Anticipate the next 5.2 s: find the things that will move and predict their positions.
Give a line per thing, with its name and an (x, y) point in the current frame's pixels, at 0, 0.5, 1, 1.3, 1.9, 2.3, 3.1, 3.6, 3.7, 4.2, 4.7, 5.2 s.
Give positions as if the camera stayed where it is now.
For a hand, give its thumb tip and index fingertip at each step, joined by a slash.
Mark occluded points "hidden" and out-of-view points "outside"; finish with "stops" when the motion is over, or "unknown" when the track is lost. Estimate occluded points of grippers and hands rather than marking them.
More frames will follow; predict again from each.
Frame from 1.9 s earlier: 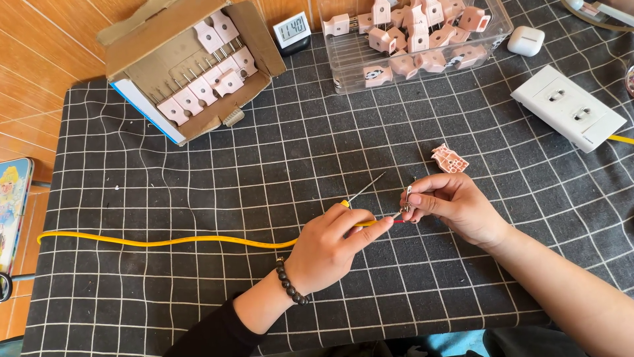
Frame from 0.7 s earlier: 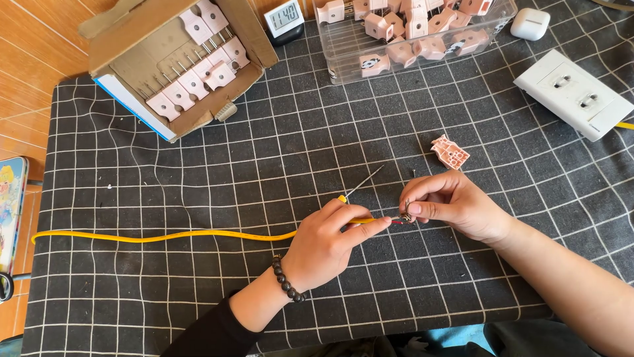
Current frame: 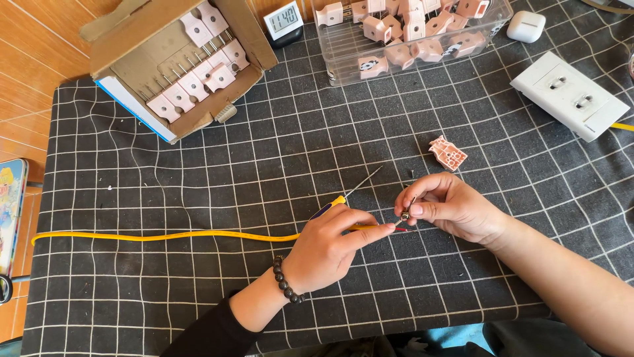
yellow and blue screwdriver: (345, 196) (345, 198) (334, 188) (340, 184) (347, 196) (347, 203) (347, 199) (347, 197) (349, 199) (352, 204) (354, 207) (341, 216)
metal plug prong: (408, 209) (405, 218) (412, 190) (418, 172) (412, 175) stops
left hand: (360, 232)/(391, 229) (342, 213)/(350, 187) (316, 186)/(323, 168) (334, 197)/(330, 179) (336, 209)/(338, 196) (336, 208)/(338, 199) (336, 208)/(337, 182) (337, 203)/(344, 193) (336, 207)/(348, 213) (343, 212)/(353, 215) (346, 215)/(357, 201) (344, 211)/(349, 198)
right hand: (410, 212)/(404, 207) (402, 222)/(400, 217) (411, 193)/(409, 187) (420, 174)/(418, 168) (414, 175)/(412, 171) (413, 175)/(411, 171) (411, 180)/(410, 174) stops

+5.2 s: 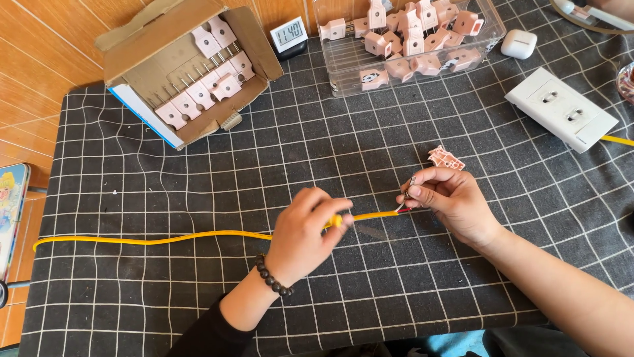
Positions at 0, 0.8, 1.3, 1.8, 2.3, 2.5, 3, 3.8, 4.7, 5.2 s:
yellow and blue screwdriver: (343, 222) (342, 239) (346, 239) (349, 235) (349, 232) (348, 230) (349, 228) (341, 194) (350, 205) (353, 203)
metal plug prong: (410, 186) (406, 179) (410, 187) (410, 174) (404, 172) stops
left hand: (346, 217)/(351, 205) (348, 221)/(349, 214) (351, 222)/(358, 213) (352, 224)/(358, 212) (351, 229)/(355, 216) (352, 228)/(356, 216) (353, 230)/(355, 216) (335, 202)/(327, 180) (337, 207)/(341, 202) (340, 207)/(350, 204)
right hand: (411, 190)/(410, 186) (416, 199)/(413, 194) (412, 187)/(408, 183) (425, 181)/(421, 178) (420, 191)/(420, 184) (419, 191)/(417, 184) (418, 193)/(416, 192) (417, 187)/(411, 184) (417, 183)/(412, 180) (413, 188)/(411, 186)

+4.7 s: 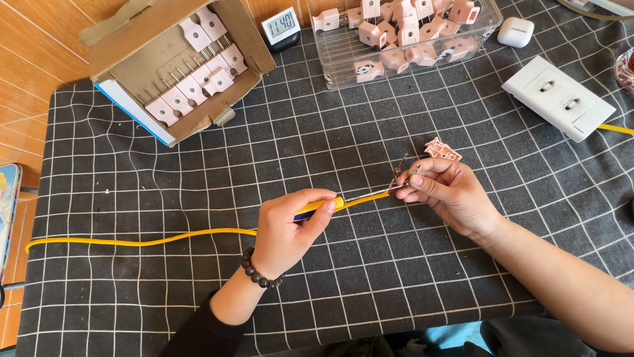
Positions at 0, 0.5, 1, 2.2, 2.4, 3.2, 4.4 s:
yellow electrical cable: (212, 231) (211, 230) (211, 230) (209, 228) (212, 228) (212, 232) (205, 244)
yellow and blue screwdriver: (344, 201) (347, 200) (349, 205) (345, 204) (348, 205) (314, 173) (314, 173)
metal plug prong: (399, 166) (398, 167) (398, 168) (398, 171) (399, 173) (397, 173) (338, 131)
metal plug prong: (412, 178) (408, 180) (406, 180) (405, 181) (402, 183) (404, 187) (347, 134)
left hand: (332, 203)/(336, 198) (335, 203)/(346, 200) (344, 213)/(352, 210) (334, 207)/(342, 196) (335, 208)/(350, 205) (350, 218)/(354, 203) (326, 192)/(332, 195)
right hand: (413, 177)/(408, 174) (409, 182)/(407, 180) (406, 183)/(403, 182) (404, 184)/(403, 182) (404, 185)/(401, 184) (404, 195)/(405, 184) (438, 165)/(466, 148)

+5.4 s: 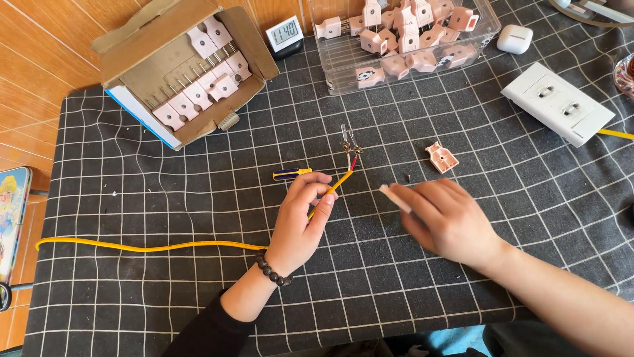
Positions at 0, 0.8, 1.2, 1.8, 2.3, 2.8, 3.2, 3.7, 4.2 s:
pink ribbed plug housing half: (395, 198) (419, 222) (422, 201) (416, 191) (409, 192) (404, 189) stops
metal plug prong: (345, 138) (363, 149) (368, 153) (393, 180) (410, 199) (398, 183) (398, 180) (397, 178) (397, 184)
metal plug prong: (355, 142) (374, 156) (379, 161) (405, 197) (426, 209) (409, 188) (409, 184) (408, 181) (407, 189)
left hand: (332, 197)/(337, 198) (342, 204)/(348, 200) (344, 206)/(350, 201) (354, 220)/(366, 215) (360, 228)/(381, 224) (353, 221)/(375, 211) (354, 222)/(374, 210) (352, 222)/(373, 209) (353, 226)/(376, 213)
right hand: (403, 204)/(393, 194) (410, 221)/(445, 243) (411, 206)/(443, 220) (403, 198)/(395, 183) (397, 198)/(388, 175) (397, 203)/(384, 174) (399, 204)/(385, 170) (399, 204)/(384, 169) (390, 200)/(381, 175)

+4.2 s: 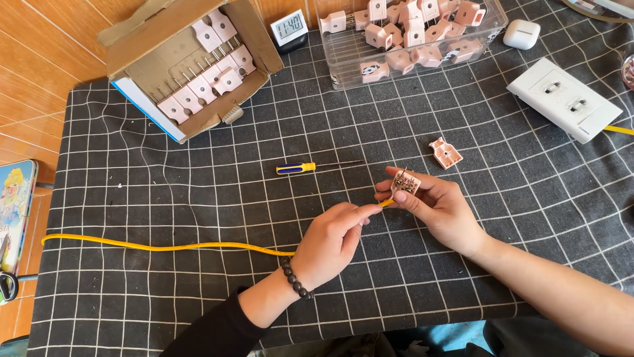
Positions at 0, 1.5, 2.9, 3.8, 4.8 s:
yellow electrical cable: (220, 245) (220, 258) (225, 242) (261, 249) (271, 272)
pink ribbed plug housing half: (405, 184) (396, 204) (422, 179) (444, 183) (408, 196)
pink plug cover half: (445, 153) (445, 153) (445, 153) (445, 153) (421, 148)
metal plug prong: (401, 178) (391, 188) (428, 165) (450, 168) (405, 179)
metal plug prong: (411, 184) (403, 186) (440, 169) (462, 176) (416, 180)
left hand: (356, 220)/(380, 208) (386, 192)/(391, 175) (399, 211)/(388, 205) (399, 143)/(399, 149) (413, 158)/(416, 145)
right hand: (394, 195)/(385, 170) (393, 194)/(376, 205) (423, 172)/(403, 170) (444, 179)/(421, 175) (404, 187)/(384, 194)

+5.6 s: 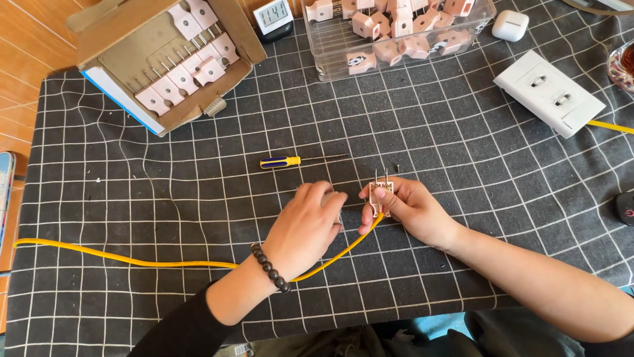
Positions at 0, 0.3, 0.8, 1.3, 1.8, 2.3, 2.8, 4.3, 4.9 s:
pink ribbed plug housing half: (381, 196) (380, 195) (385, 204) (382, 198) (388, 199) (390, 202) (379, 215) (379, 195) (359, 188)
pink plug cover half: (363, 178) (343, 197) (375, 205) (374, 199) (381, 198) (385, 201) (379, 223) (379, 198) (358, 190)
metal plug prong: (376, 178) (375, 177) hidden hidden hidden (377, 182) (372, 217) (374, 180) hidden
metal plug prong: (386, 178) (386, 176) (381, 183) (383, 183) (385, 183) (387, 183) (385, 218) (385, 180) (364, 173)
small dark screw: (397, 167) (397, 167) (397, 167) (397, 167) (397, 167) (397, 167) (397, 167) (345, 197) hidden
left hand: (333, 226)/(342, 199) (344, 210)/(349, 179) (379, 223)/(382, 199) (375, 216)/(377, 195) (382, 218)/(384, 200) (384, 222)/(387, 207) (385, 230)/(389, 196) (346, 201)/(348, 191) (350, 203)/(353, 196)
right hand: (374, 188)/(357, 194) (370, 186)/(358, 196) (371, 198)/(358, 199) (377, 203)/(364, 205) (368, 213)/(365, 205) (371, 211)/(371, 214) (357, 233)/(370, 236) (366, 206)/(358, 184) (347, 205)/(338, 192)

